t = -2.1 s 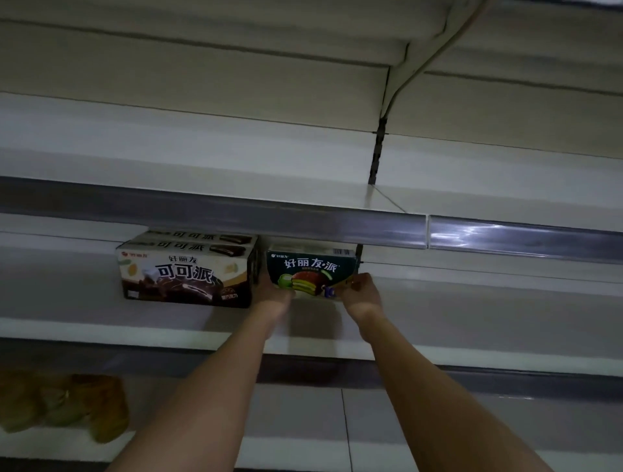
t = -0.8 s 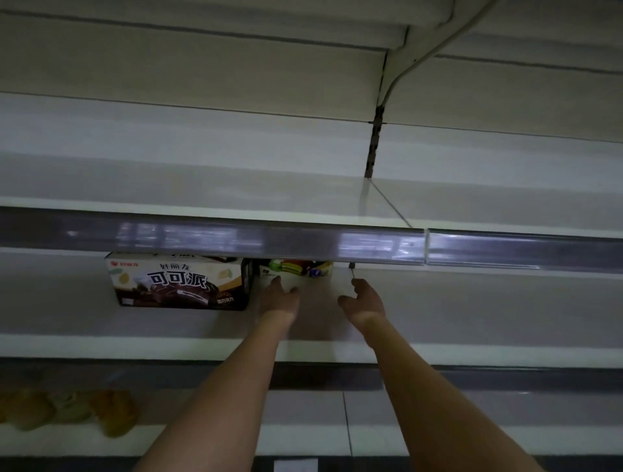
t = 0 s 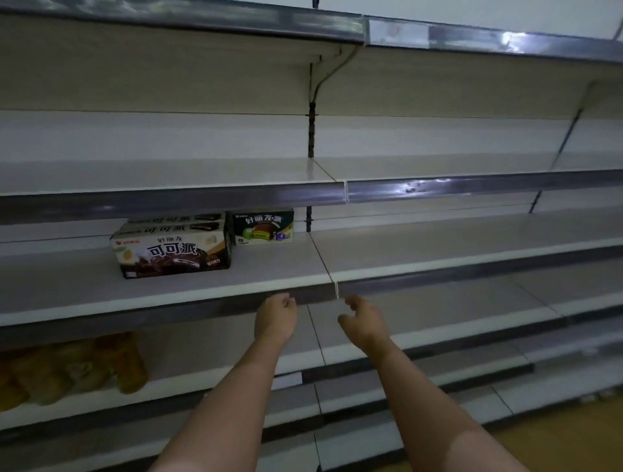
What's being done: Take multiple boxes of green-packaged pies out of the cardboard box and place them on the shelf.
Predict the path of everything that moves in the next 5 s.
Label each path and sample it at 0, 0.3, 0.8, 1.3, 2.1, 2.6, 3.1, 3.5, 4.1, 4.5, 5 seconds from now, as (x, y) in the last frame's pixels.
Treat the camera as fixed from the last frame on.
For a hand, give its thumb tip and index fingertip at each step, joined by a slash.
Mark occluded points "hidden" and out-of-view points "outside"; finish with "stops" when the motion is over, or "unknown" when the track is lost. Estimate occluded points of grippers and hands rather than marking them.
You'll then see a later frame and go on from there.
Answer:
green pie box: hidden hidden outside outside outside hidden outside outside (313, 418) (288, 335) (285, 270)
left hand: (287, 297)/(289, 295) (322, 354)/(332, 369) outside outside outside unknown
right hand: (341, 315)/(346, 296) (385, 387)/(392, 363) outside outside outside outside outside outside (349, 427)/(355, 395) (331, 349)/(342, 332) (316, 273)/(321, 264)

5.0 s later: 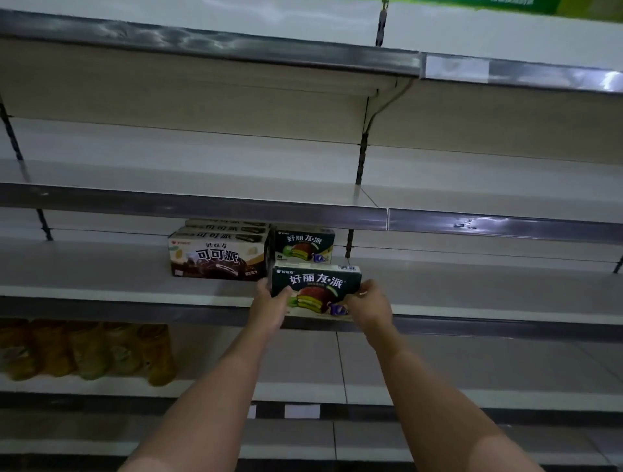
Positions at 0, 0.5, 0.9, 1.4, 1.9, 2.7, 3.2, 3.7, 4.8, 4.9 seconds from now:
green pie box: (315, 290) (312, 257) (305, 252) stops
left hand: (288, 286)/(279, 280) (295, 274)/(281, 254) (300, 264)/(276, 248) (302, 261)/(279, 248) (291, 276)/(281, 263) (321, 367)/(328, 356) outside unknown
right hand: (346, 298)/(353, 290) (331, 263)/(339, 259) (323, 260)/(327, 256) (320, 259)/(327, 253) (338, 282)/(347, 265) (389, 396)/(399, 373) outside unknown

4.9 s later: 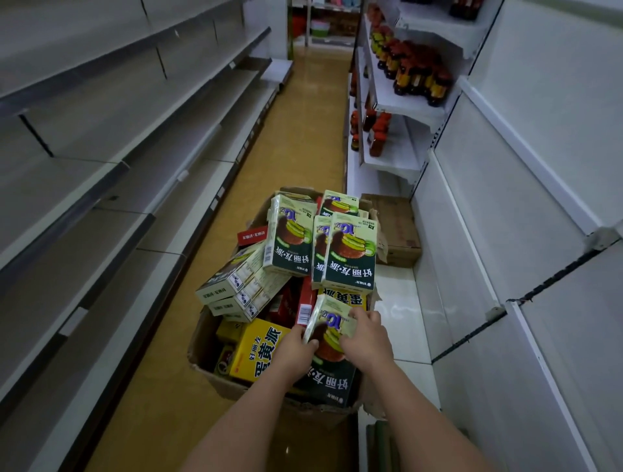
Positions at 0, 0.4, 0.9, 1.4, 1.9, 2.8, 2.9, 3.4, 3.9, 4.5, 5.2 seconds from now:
green pie box: (332, 348) (302, 316) (277, 315) (91, 391) outside hidden hidden hidden hidden hidden hidden
left hand: (315, 338)/(312, 332) (307, 315)/(298, 309) (250, 305)/(238, 292) (2, 412)/outside outside unknown
right hand: (341, 334)/(349, 309) (296, 292)/(307, 296) (289, 298)/(296, 286) (82, 380)/(100, 371) outside unknown

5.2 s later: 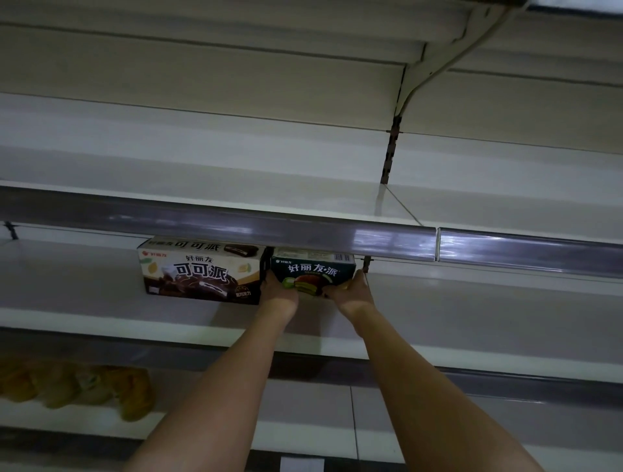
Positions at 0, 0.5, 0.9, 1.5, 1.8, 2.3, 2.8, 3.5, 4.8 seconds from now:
left hand: (292, 288)/(274, 268) (308, 318)/(297, 301) (337, 354)/(340, 340) outside/(432, 470) outside unknown
right hand: (324, 290)/(343, 276) (352, 329)/(370, 304) (397, 367)/(406, 344) outside outside unknown

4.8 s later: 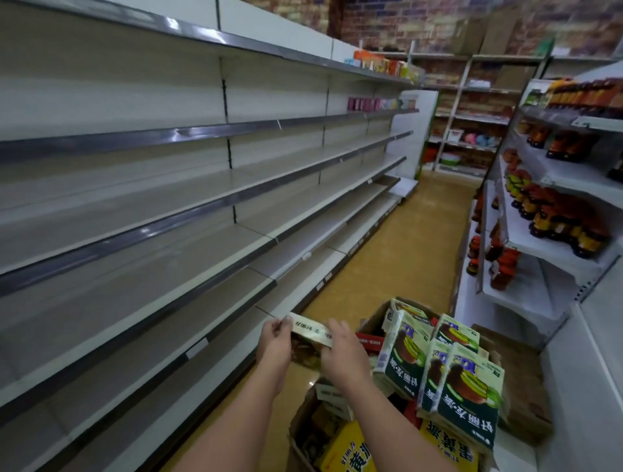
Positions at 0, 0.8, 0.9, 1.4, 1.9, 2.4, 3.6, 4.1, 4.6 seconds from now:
green pie box: (310, 336) (78, 367) (30, 373) outside outside outside outside outside outside
left hand: (289, 317)/(285, 321) (39, 398)/outside outside outside outside outside unknown
right hand: (324, 342)/(319, 324) (132, 365)/(142, 344) (92, 370)/(111, 346) outside outside outside outside outside outside

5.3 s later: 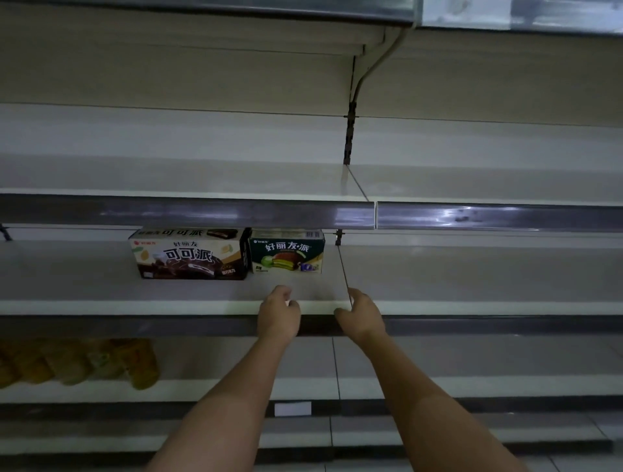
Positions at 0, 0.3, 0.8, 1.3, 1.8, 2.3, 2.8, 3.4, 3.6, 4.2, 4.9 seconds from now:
left hand: (290, 300)/(289, 287) (328, 309)/(328, 308) (412, 421)/(412, 417) outside unknown
right hand: (337, 309)/(350, 287) (370, 334)/(378, 319) outside/(488, 460) outside unknown

